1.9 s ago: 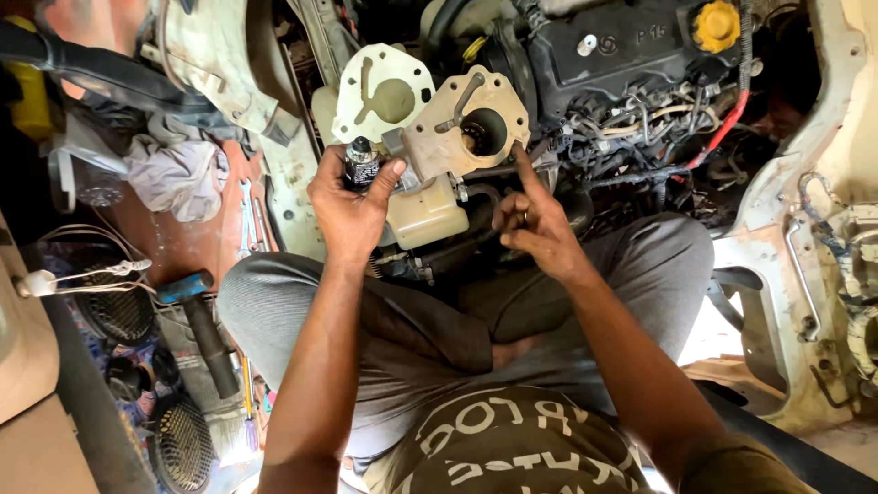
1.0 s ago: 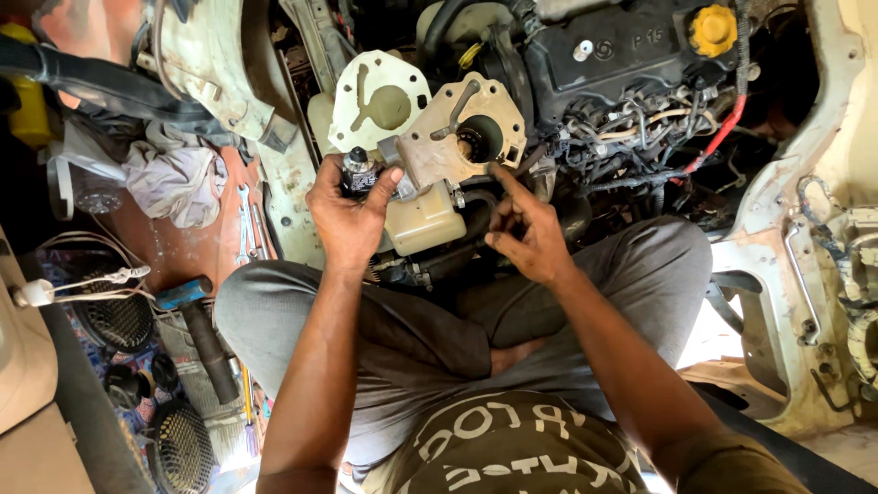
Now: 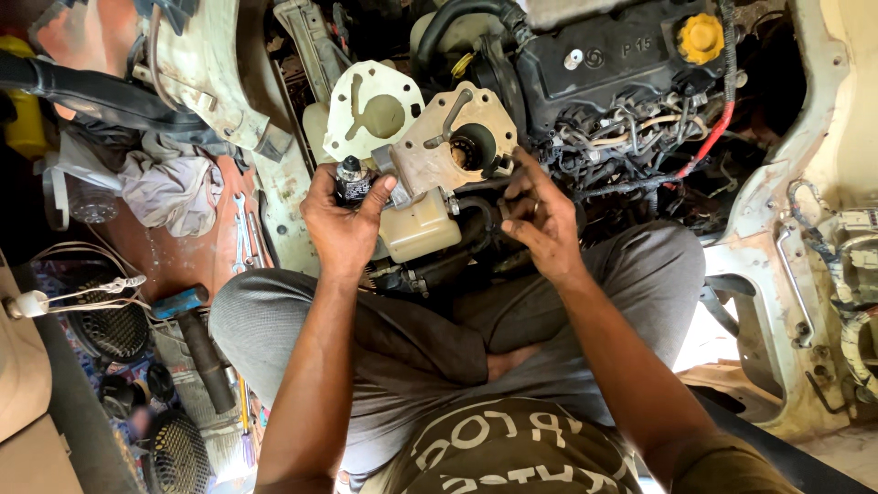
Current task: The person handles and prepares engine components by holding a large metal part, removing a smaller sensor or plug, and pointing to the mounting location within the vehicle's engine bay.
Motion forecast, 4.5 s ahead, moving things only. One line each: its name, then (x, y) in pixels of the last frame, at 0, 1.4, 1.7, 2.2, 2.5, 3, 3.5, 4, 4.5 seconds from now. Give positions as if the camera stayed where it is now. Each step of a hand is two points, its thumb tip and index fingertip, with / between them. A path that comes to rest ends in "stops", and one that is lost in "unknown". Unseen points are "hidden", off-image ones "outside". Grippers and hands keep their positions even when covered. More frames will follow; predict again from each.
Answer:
right hand: (503, 224)/(519, 152) (465, 247)/(469, 161) (467, 246)/(466, 162) (454, 253)/(465, 166) (479, 241)/(486, 154) (512, 222)/(498, 143) (515, 215)/(498, 128) (523, 203)/(494, 118) (511, 214)/(494, 123)

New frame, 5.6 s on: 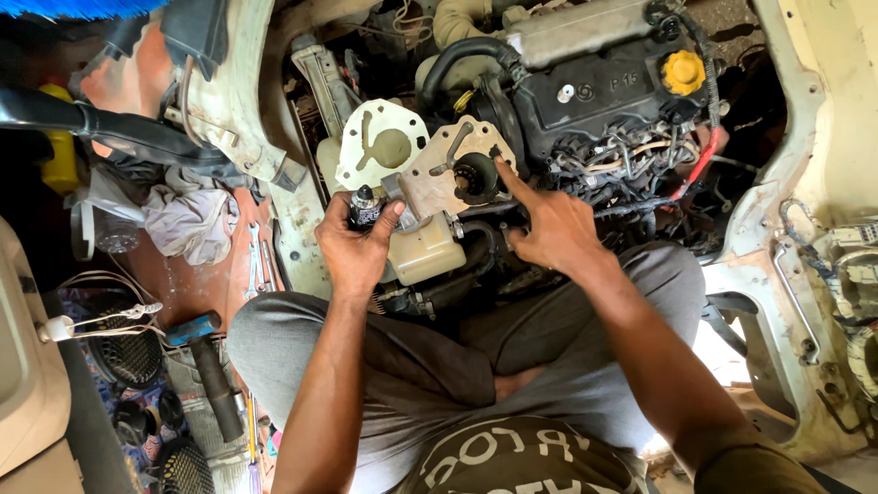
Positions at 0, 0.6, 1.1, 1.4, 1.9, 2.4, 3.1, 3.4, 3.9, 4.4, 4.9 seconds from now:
small black sealant tube: (364, 209) (366, 211) (365, 212) (365, 213) (397, 218) (399, 211) (377, 211) stops
left hand: (400, 205)/(375, 201) (401, 206)/(375, 201) (401, 208)/(376, 201) (391, 211)/(378, 195) (411, 223)/(396, 218) (405, 217)/(389, 199) (415, 211)/(381, 197) stops
right hand: (517, 235)/(499, 154) (534, 219)/(515, 132) (531, 214)/(509, 129) (505, 240)/(506, 149) (440, 291)/(412, 197) (454, 285)/(426, 207) (459, 209)/(482, 141) (457, 199)/(477, 137) (445, 207)/(466, 149) (446, 211)/(461, 155) (461, 194)/(479, 145)

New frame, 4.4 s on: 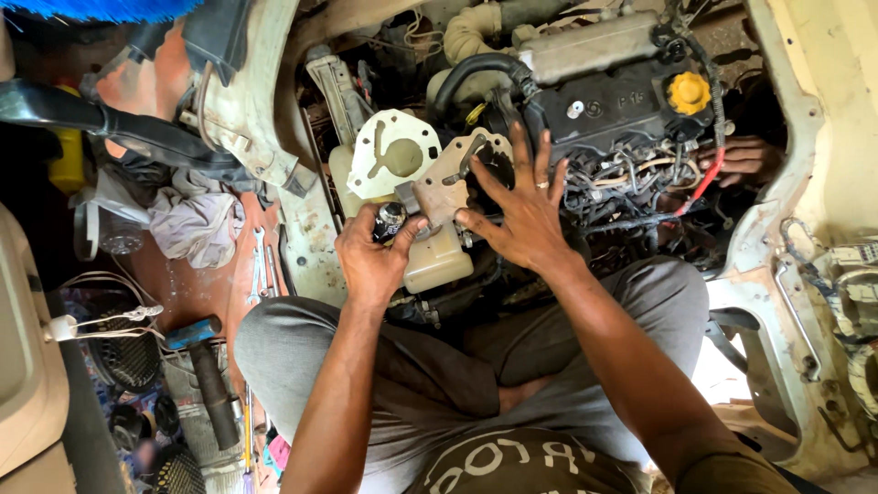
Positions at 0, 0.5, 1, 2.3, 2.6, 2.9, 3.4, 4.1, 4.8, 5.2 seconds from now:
right hand: (457, 220)/(472, 166) (472, 203)/(490, 156) (496, 221)/(512, 168) (499, 204)/(518, 150) (493, 199)/(513, 149) (485, 197)/(507, 142) (477, 184)/(494, 134) (419, 274)/(416, 192) (423, 283)/(416, 204) (507, 212)/(511, 152)

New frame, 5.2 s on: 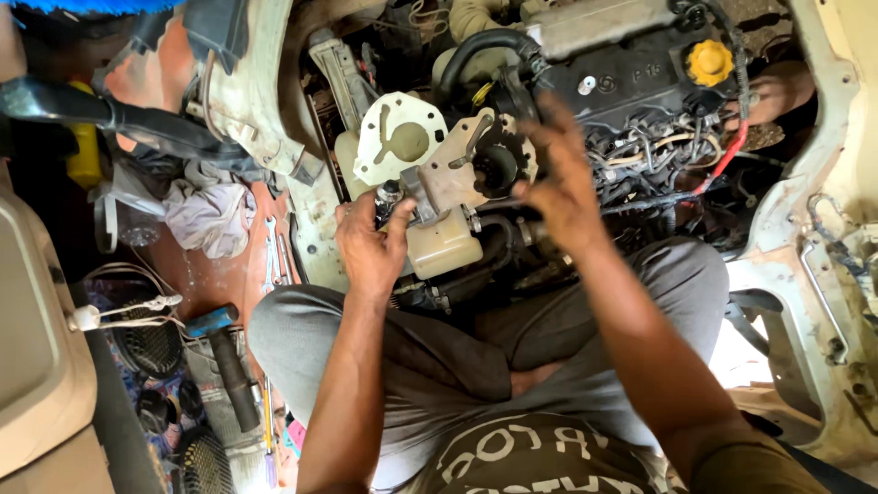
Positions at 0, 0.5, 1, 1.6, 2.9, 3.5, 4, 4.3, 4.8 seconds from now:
right hand: (507, 194)/(510, 131) (488, 172)/(504, 108) (490, 166)/(501, 111) (468, 167)/(474, 112) (473, 165)/(492, 106) (519, 159)/(521, 105) (500, 190)/(512, 128) (493, 193)/(502, 132) (521, 191)/(533, 139)

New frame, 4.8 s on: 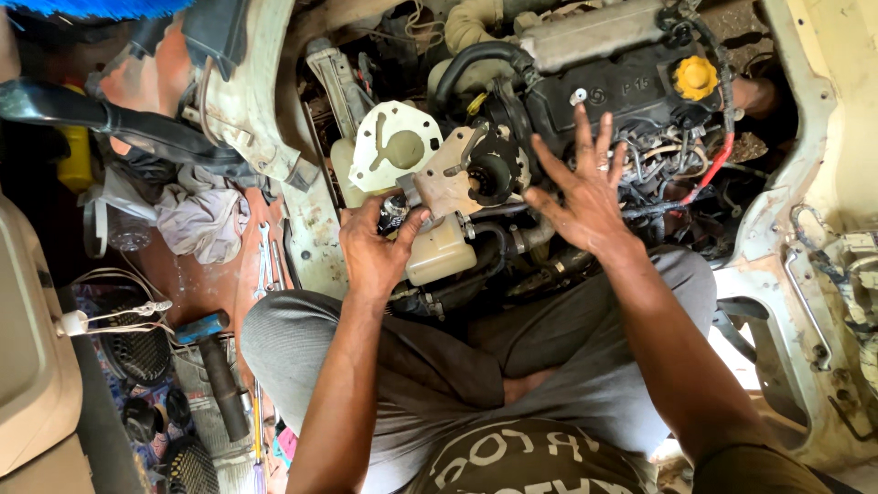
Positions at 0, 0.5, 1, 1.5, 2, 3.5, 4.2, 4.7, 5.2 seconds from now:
left hand: (428, 215)/(400, 194) (427, 216)/(398, 196) (427, 216)/(400, 195) (426, 214)/(397, 192) (413, 215)/(395, 191) (408, 209)/(385, 199) (427, 218)/(395, 201) stops
right hand: (519, 198)/(532, 147) (496, 186)/(512, 129) (495, 187)/(506, 134) (511, 218)/(519, 164) (491, 223)/(500, 166) (464, 242)/(454, 183) (451, 200)/(459, 147) (453, 190)/(453, 150) (449, 188)/(454, 129)

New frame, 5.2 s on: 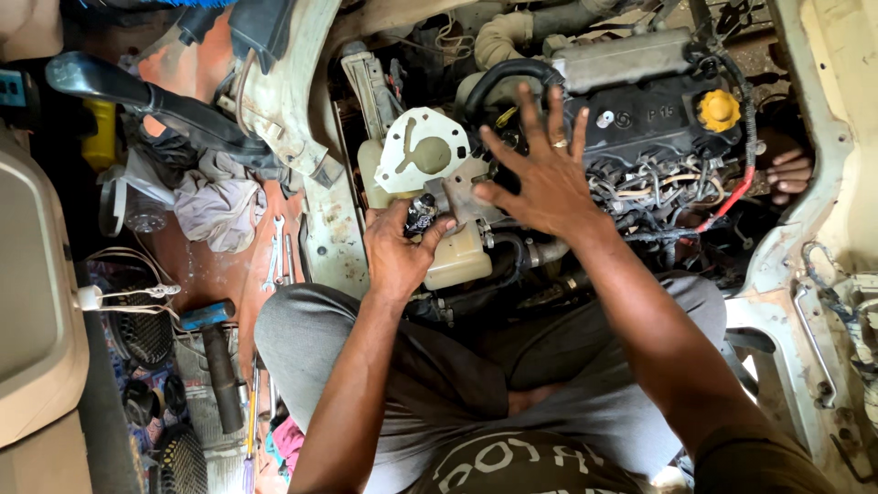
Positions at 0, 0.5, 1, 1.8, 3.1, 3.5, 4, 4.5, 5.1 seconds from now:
right hand: (477, 193)/(485, 136) (473, 215)/(481, 159) (490, 192)/(493, 145) (486, 190)/(502, 137) (472, 216)/(483, 163) (493, 204)/(518, 150) (492, 207)/(507, 154) (469, 214)/(480, 158) (480, 216)/(484, 167)

